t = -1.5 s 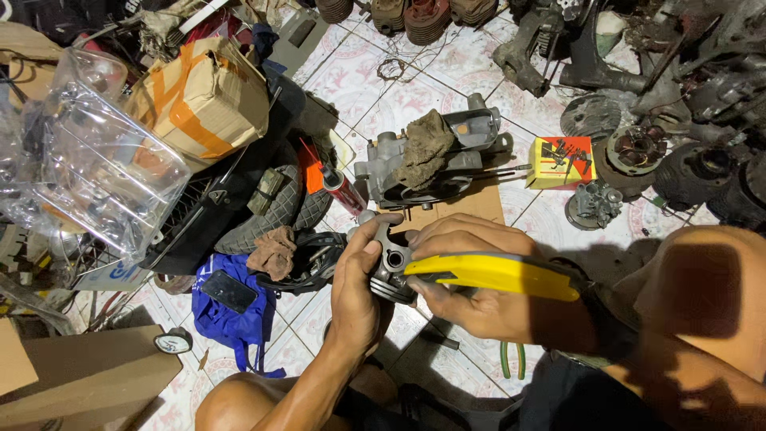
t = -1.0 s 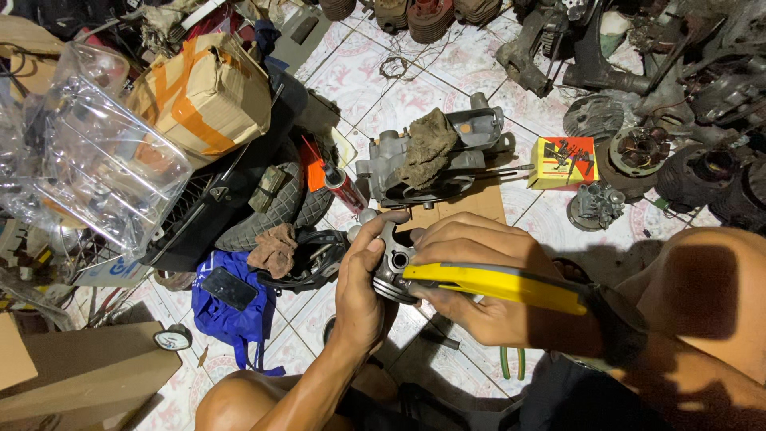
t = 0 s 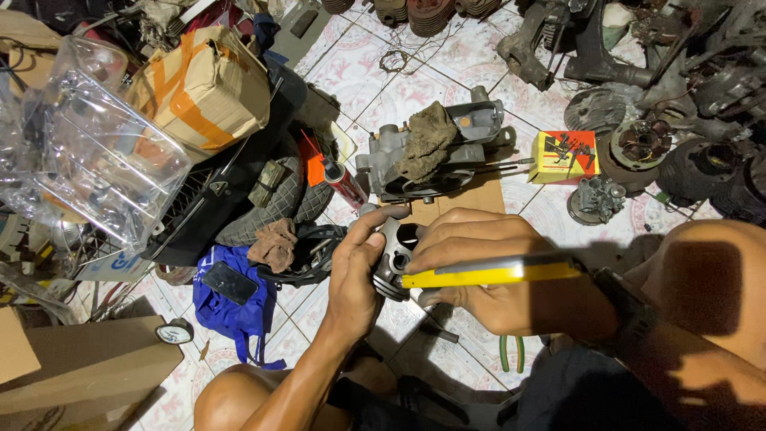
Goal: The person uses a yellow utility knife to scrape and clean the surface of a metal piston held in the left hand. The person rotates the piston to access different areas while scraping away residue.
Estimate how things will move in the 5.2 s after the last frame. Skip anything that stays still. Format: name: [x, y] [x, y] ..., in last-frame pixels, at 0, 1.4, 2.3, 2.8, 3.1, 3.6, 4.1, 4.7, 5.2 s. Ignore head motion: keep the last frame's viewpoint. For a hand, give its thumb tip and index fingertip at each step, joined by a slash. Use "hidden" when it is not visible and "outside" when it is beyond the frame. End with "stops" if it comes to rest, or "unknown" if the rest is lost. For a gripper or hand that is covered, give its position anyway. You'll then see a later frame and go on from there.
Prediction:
yellow utility knife: [491, 272] [489, 284] [494, 291] [494, 284] [491, 277] [484, 279] [483, 266] [485, 252] [481, 261]
left hand: [379, 245]/[405, 218] [376, 251]/[404, 227] [373, 253]/[402, 229] [372, 251]/[400, 227] [371, 249]/[398, 228] [373, 247]/[403, 234] [380, 245]/[411, 235] stops
right hand: [417, 309]/[410, 282] [411, 318]/[408, 293] [415, 322]/[408, 291] [412, 304]/[405, 279] [413, 307]/[409, 282] [408, 297]/[403, 271] [413, 286]/[408, 264] [415, 282]/[408, 260] [409, 290]/[407, 262]

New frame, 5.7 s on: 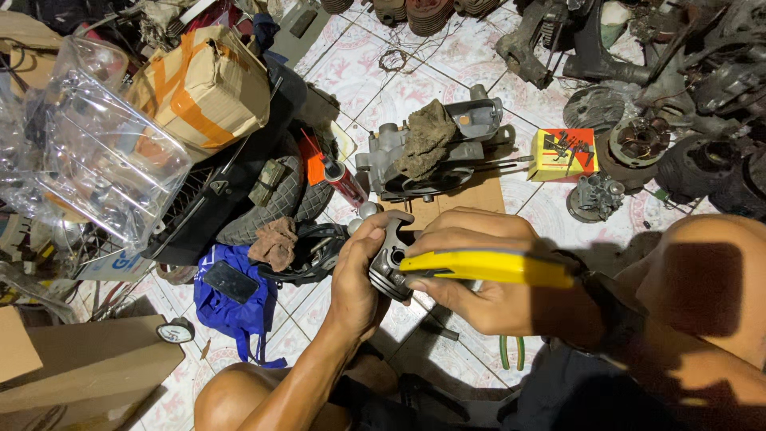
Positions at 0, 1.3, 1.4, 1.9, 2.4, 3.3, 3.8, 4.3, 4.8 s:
yellow utility knife: [485, 266] [488, 287] [494, 277] [487, 274] [492, 268] [490, 254] [494, 246] [492, 252] [492, 233]
metal piston: [394, 260] [388, 258] [386, 258] [378, 253] [381, 253] [382, 252] stops
left hand: [380, 242]/[409, 226] [365, 242]/[390, 224] [361, 241]/[386, 224] [354, 238]/[373, 220] [351, 241]/[372, 225] [355, 238]/[373, 225] [358, 239]/[373, 226] [359, 238]/[381, 228] [364, 238]/[389, 233]
right hand: [413, 288]/[406, 262] [414, 313]/[406, 285] [417, 300]/[411, 270] [407, 298]/[406, 269] [414, 284]/[410, 254] [414, 277]/[410, 246] [418, 275]/[413, 244] [413, 268]/[416, 242] [419, 262]/[419, 232]

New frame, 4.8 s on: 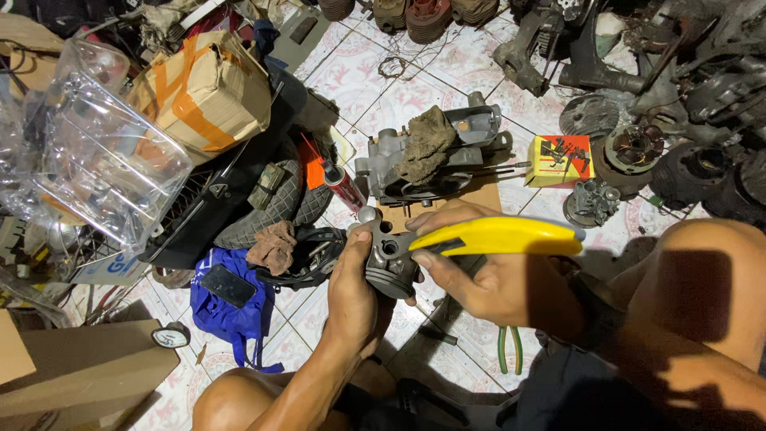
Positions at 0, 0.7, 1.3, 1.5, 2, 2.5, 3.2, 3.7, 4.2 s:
yellow utility knife: [496, 236] [487, 258] [490, 275] [488, 283] [490, 288] [480, 303] [481, 272] [482, 274] [515, 240]
left hand: [367, 241]/[391, 237] [367, 238]/[391, 231] [369, 236]/[390, 219] [368, 237]/[391, 218] [373, 239]/[399, 219] [371, 236]/[405, 221] [368, 235]/[403, 220] [368, 234]/[402, 218] [368, 250]/[401, 227]
right hand: [424, 264]/[424, 234] [416, 276]/[413, 250] [423, 303]/[413, 274] [416, 308]/[410, 281] [418, 313]/[408, 286] [418, 309]/[408, 281] [408, 292]/[406, 270] [411, 295]/[406, 273] [438, 290]/[430, 264]

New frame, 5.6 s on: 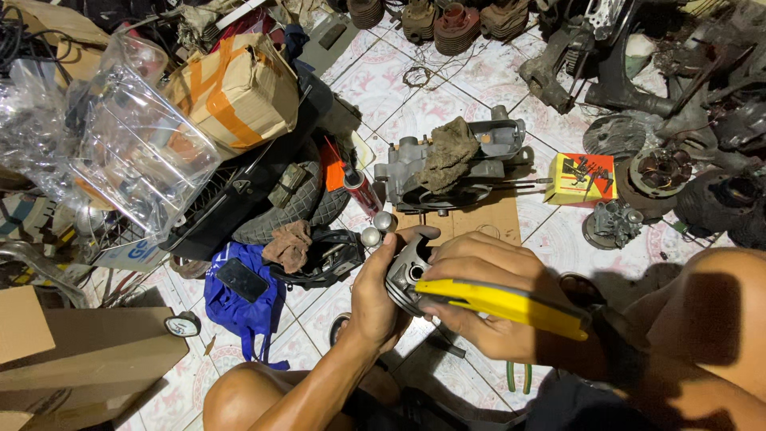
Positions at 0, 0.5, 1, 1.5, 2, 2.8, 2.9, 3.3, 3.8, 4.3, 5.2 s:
yellow utility knife: [500, 302] [506, 278] [513, 266] [505, 291] [506, 308] [485, 362] [488, 369] [482, 374] [481, 371] [478, 375] [547, 301]
metal piston: [410, 275] [413, 275] [412, 275] [405, 266] [401, 268] [402, 269] [401, 268] [401, 270] [404, 269] [398, 270] [390, 253]
left hand: [391, 241]/[433, 237] [390, 238]/[437, 239] [387, 235]/[435, 246] [385, 242]/[416, 237] [381, 243]/[416, 236] [378, 246]/[409, 231] [378, 246]/[410, 232] [374, 246]/[407, 234] [358, 237]/[413, 235] [344, 234]/[407, 230] [355, 234]/[395, 214]
right hand: [426, 316]/[425, 285] [435, 313]/[431, 290] [437, 303]/[432, 271] [426, 303]/[431, 273] [424, 318]/[426, 290] [415, 333]/[418, 312] [419, 339]/[422, 318] [418, 344]/[417, 317] [427, 338]/[418, 313] [414, 345]/[418, 322] [455, 293]/[464, 265]

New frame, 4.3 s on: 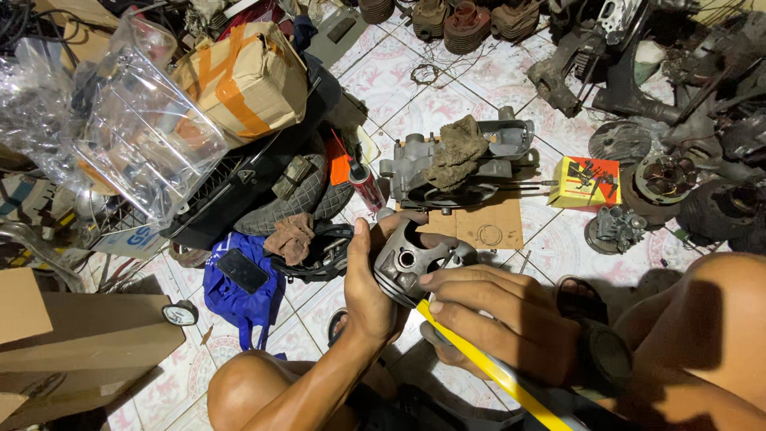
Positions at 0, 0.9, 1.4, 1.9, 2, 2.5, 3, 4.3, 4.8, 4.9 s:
yellow utility knife: [493, 370] [568, 299] [552, 281] [537, 289] [535, 293] [540, 310] [529, 346] [536, 392] [542, 395] [546, 393]
metal piston: [412, 263] [405, 246] [400, 224] [397, 219] [395, 220] [396, 229] [409, 301] [422, 329] stops
left hand: [359, 225]/[422, 224] [371, 225]/[411, 208] [358, 228]/[378, 209] [361, 231]/[363, 215] [360, 231]/[360, 217] [362, 240]/[361, 227] [372, 301]/[393, 281] [394, 328]/[413, 315] [393, 332]/[421, 322] [395, 332]/[425, 322]
right hand: [428, 338]/[434, 315] [473, 288]/[484, 260] [462, 274]/[467, 249] [450, 268]/[452, 247] [455, 267]/[451, 249] [448, 285]/[453, 259] [455, 329]/[460, 313] [473, 366]/[476, 353] [477, 370]/[480, 356] [481, 369]/[483, 355]

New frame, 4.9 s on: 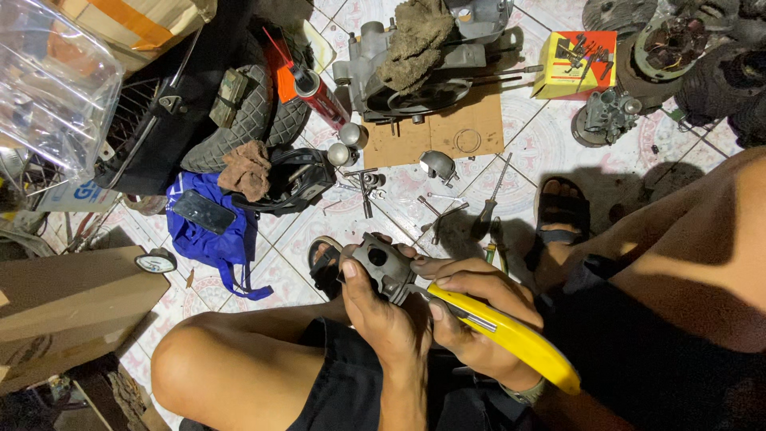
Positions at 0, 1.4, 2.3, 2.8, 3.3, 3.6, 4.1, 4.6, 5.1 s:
yellow utility knife: [507, 332] [521, 363] [538, 391] [538, 390] [532, 389] [535, 383] [531, 376] [526, 386] [542, 376]
metal piston: [384, 268] [384, 283] [385, 301] [386, 301] [385, 296] [388, 298] [389, 302] stops
left hand: [348, 273]/[383, 256] [347, 288]/[382, 264] [345, 312]/[360, 279] [345, 311]/[359, 276] [347, 306]/[356, 273] [349, 306]/[371, 281] [341, 305]/[381, 272] [342, 307]/[376, 268] [347, 313]/[389, 268]
right hand: [434, 314]/[440, 295] [445, 342]/[454, 322] [456, 366]/[460, 339] [454, 367]/[462, 343] [451, 366]/[459, 342] [454, 357]/[464, 333] [454, 353]/[461, 329] [449, 365]/[457, 339] [468, 353]/[474, 328]

